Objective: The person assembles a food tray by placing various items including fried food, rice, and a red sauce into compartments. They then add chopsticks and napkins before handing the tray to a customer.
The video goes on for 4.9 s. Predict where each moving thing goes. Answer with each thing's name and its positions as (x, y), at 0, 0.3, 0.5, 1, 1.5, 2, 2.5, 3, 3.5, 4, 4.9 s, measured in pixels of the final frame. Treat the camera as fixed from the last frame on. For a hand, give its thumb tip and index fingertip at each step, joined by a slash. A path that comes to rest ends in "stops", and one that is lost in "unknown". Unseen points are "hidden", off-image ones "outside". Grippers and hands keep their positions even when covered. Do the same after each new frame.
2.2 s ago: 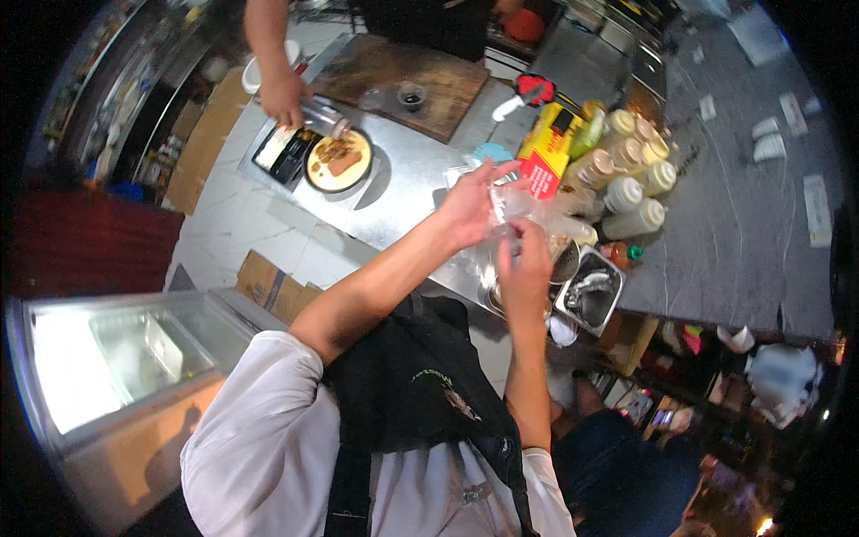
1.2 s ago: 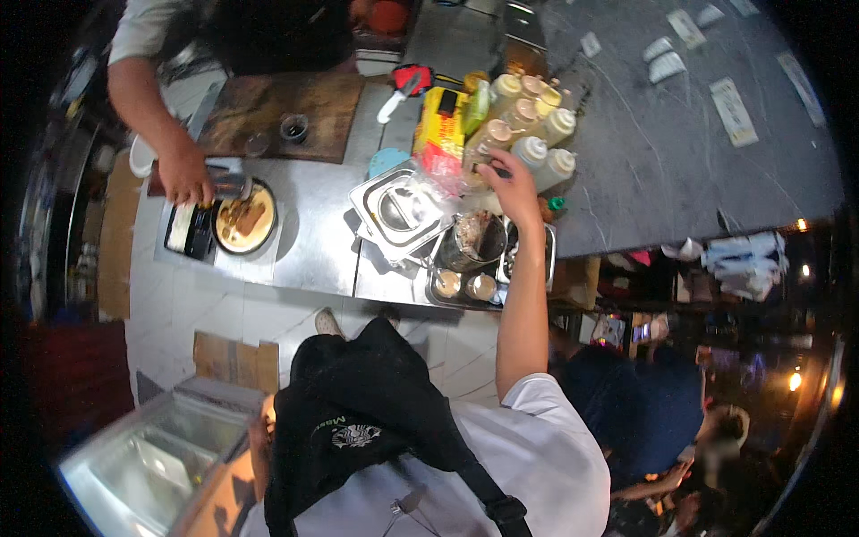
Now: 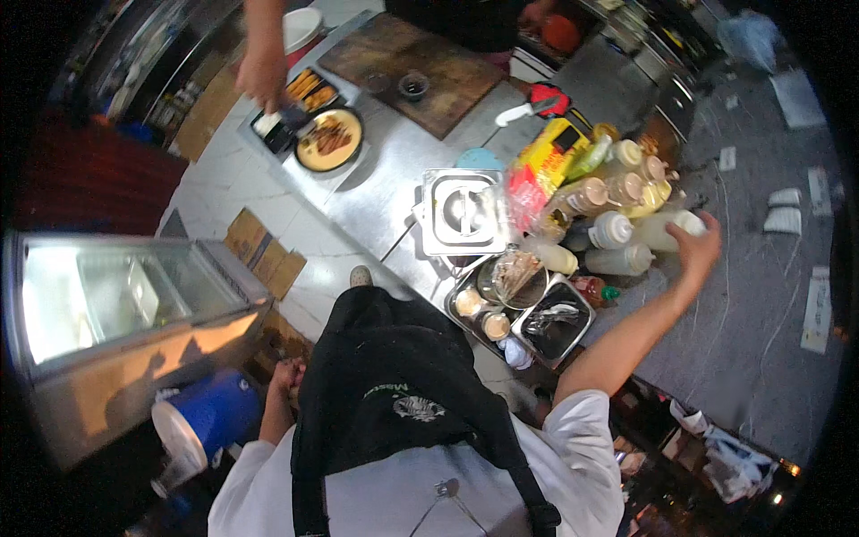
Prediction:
cream sauce squeeze bottle: (667, 230) (758, 293) (590, 257) (363, 240) (368, 211) (378, 172) (360, 154) (289, 94) stops
left hand: (299, 354)/(302, 363) (297, 325)/(301, 328) (289, 318)/(294, 320) (260, 361)/(264, 367) (248, 313)/(252, 317) (221, 235)/(225, 238) (223, 243)/(227, 246) (229, 187)/(233, 189) (268, 141)/(271, 140) (288, 160)/(291, 147) (247, 237)/(249, 240)
right hand: (672, 226)/(703, 213) (770, 267)/(809, 256) (596, 240)/(670, 194) (331, 247)/(362, 211) (334, 213)/(363, 176) (343, 180)/(367, 140) (312, 160)/(347, 118) (336, 288)/(337, 292) (339, 336)/(336, 338) (378, 334)/(378, 334) (372, 290)/(383, 308)

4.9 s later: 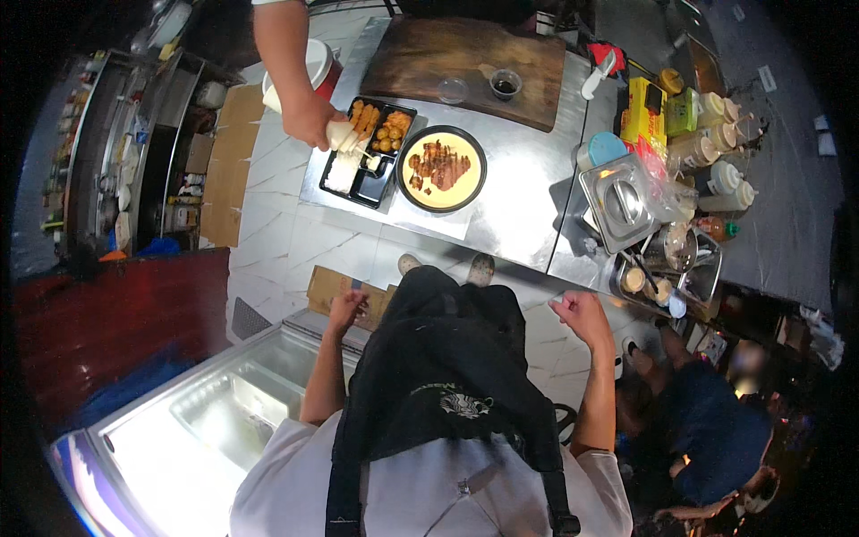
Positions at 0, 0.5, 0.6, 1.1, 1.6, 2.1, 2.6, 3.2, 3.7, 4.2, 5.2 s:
steel pan lid: (623, 203) (623, 203) (623, 203) (623, 203) (622, 209) (581, 232) (542, 231) (566, 232) (619, 253) stops
steel pan of kimchi: (613, 209) (613, 209) (613, 209) (613, 209) (613, 209) (613, 209) (613, 209) (613, 209) (621, 221) (636, 225) (627, 232)
left hand: (359, 300)/(361, 303) (348, 385)/(351, 382) (345, 380)/(348, 377) (422, 265)/(425, 255) (608, 205)/(613, 199) (546, 237)/(542, 226) (521, 240)/(516, 231) (532, 233)/(525, 224) (588, 209)/(592, 204) (607, 206)/(602, 200) (604, 211)/(591, 208)
right hand: (552, 305)/(567, 317) (514, 268)/(518, 265) (581, 220)/(585, 214) (643, 264)/(653, 266) (639, 275)/(639, 276) (646, 277)/(644, 278) (656, 262)/(656, 265) (636, 260)/(635, 260) (640, 264)/(637, 265) (655, 270)/(668, 257) (667, 276)/(673, 276)

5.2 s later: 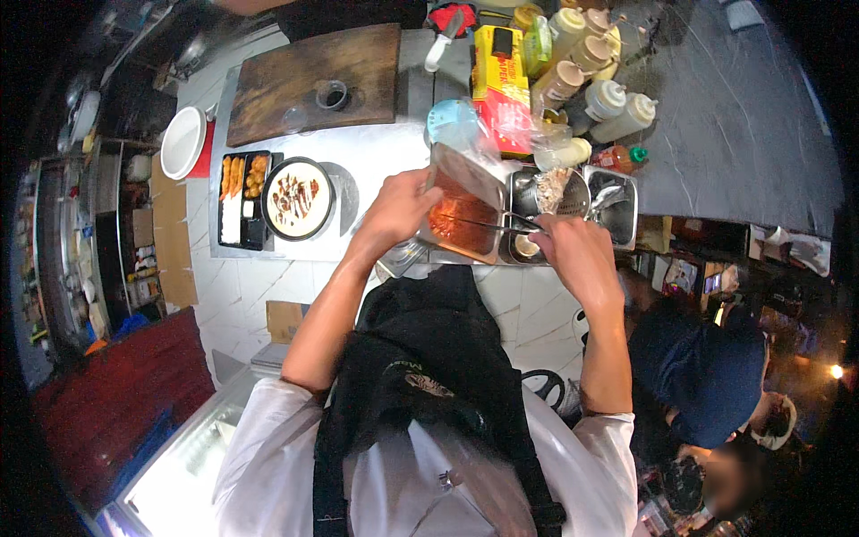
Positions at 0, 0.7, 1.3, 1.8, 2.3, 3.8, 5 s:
clear plastic wrap: (481, 150) (485, 158) (532, 128) (521, 133) stops
steel pan of kimchi: (463, 205) (466, 214) (450, 210) (398, 240) (273, 323) (186, 311) (208, 290)
metal tongs: (494, 223) (471, 240) (492, 240) (430, 260) (311, 309) (219, 309) (253, 295)
left hand: (437, 191)/(431, 190) (430, 189)/(429, 206) (411, 191)/(416, 206) (355, 236)/(370, 250) (264, 322)/(273, 336) (189, 307)/(194, 316) (202, 290)/(212, 298)
right hand: (537, 237)/(549, 234) (497, 260)/(507, 251) (563, 129)/(563, 128) (466, 281)/(473, 244) (353, 325)/(346, 303) (236, 322)/(236, 311) (272, 309)/(281, 311)

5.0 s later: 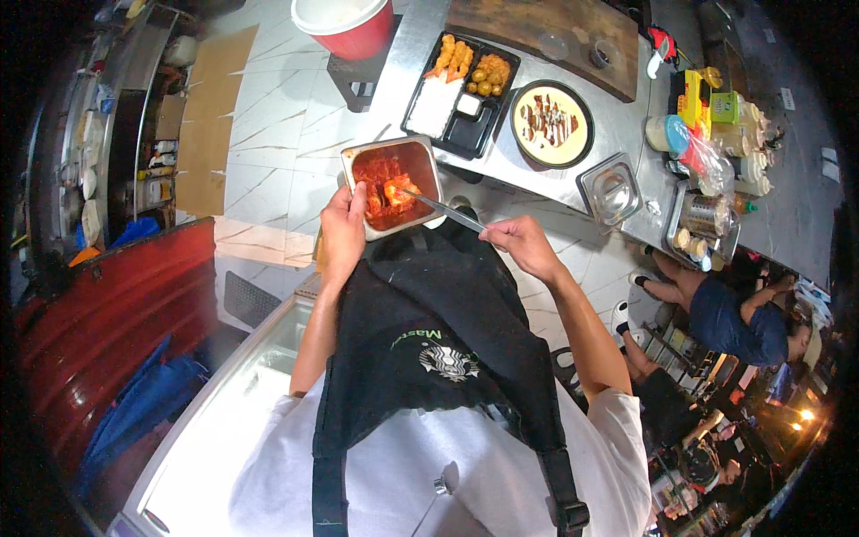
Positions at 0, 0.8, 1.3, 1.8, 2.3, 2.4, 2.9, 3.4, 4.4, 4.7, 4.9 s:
steel pan of kimchi: (393, 185) (407, 184) (408, 189) (408, 191) (404, 180) (402, 182) (399, 183) (403, 181) (401, 190) (404, 195) (405, 198)
metal tongs: (447, 211) (455, 203) (438, 209) (442, 217) (448, 216) (452, 217) (468, 213) (501, 161) (495, 214) (437, 221) (428, 222)
left hand: (360, 186)/(361, 200) (369, 179)/(367, 200) (374, 191)/(368, 210) (376, 189)/(366, 210) (371, 181)/(369, 190) (369, 181)/(369, 190) (363, 177)/(368, 192) (369, 175)/(376, 190) (368, 185)/(365, 206) (369, 190)/(365, 211) (371, 194)/(370, 214)
right hand: (487, 235)/(487, 239) (488, 229)/(500, 228) (467, 221)/(477, 222) (473, 232)/(480, 237) (486, 241)/(488, 244) (488, 240)/(492, 240) (503, 245)/(505, 240) (528, 198)/(532, 201) (520, 237)/(533, 232) (462, 236)/(473, 234) (455, 229)/(464, 230)

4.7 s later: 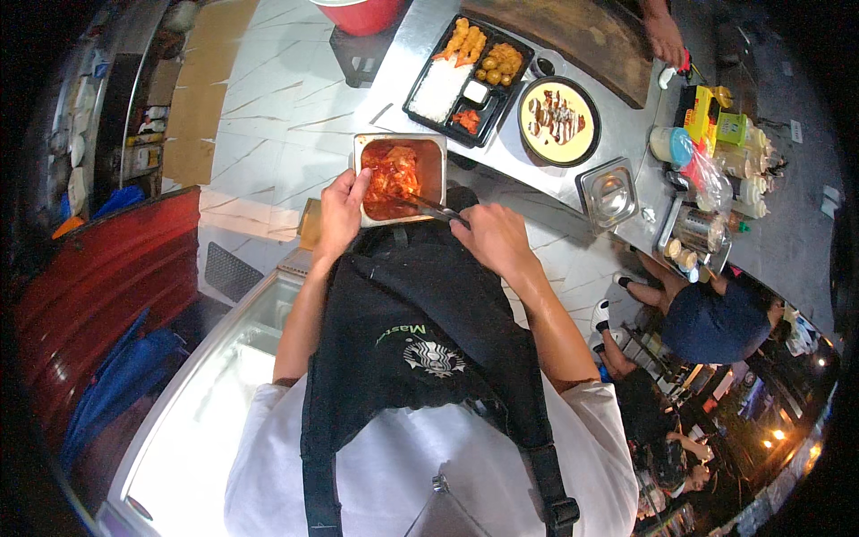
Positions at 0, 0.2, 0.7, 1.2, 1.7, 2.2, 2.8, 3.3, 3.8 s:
metal tongs: (432, 208) (423, 209) (419, 198) (424, 208) (478, 194) (508, 154) stops
left hand: (364, 171)/(358, 192) (367, 175)/(363, 196) (371, 178)/(360, 200) (367, 173)/(362, 192) (373, 158)/(370, 177) (371, 160)/(372, 176) (361, 167)/(363, 185) stops
right hand: (457, 226)/(468, 224) (450, 218)/(459, 219) (451, 209)/(464, 220) (461, 226)/(469, 231) (520, 228)/(520, 228) (533, 184)/(540, 183) (527, 181)/(537, 187) stops

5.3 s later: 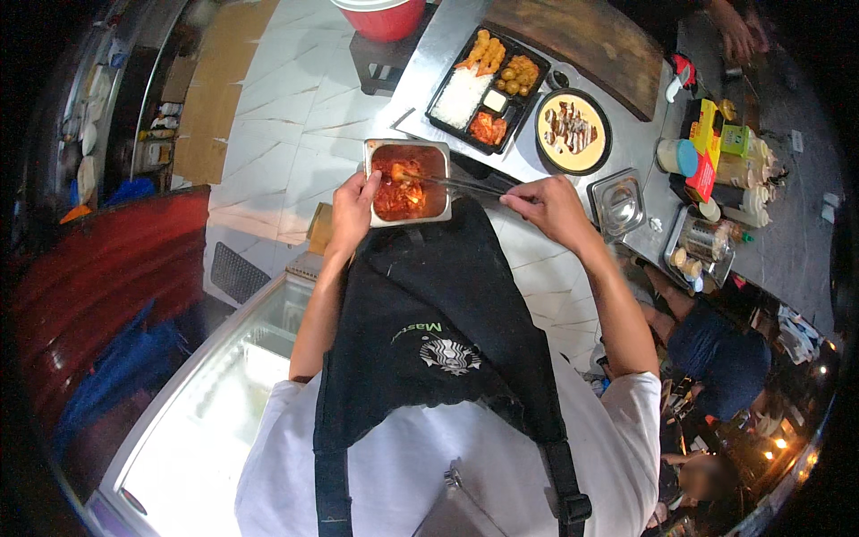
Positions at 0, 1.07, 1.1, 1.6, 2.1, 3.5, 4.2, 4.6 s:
metal tongs: (463, 185) (527, 164) (527, 163) (524, 161) (523, 166) (514, 136) (497, 125) (524, 135)
left hand: (377, 172)/(379, 183) (372, 171)/(375, 189) (372, 171)/(374, 189) (367, 175)/(369, 192) stops
right hand: (508, 201)/(512, 199) (550, 191)/(551, 202) (551, 192)/(553, 201) (540, 188)/(548, 196) (540, 190)/(548, 198) (546, 158)/(558, 165) (531, 130)/(534, 130) (560, 148)/(563, 149)

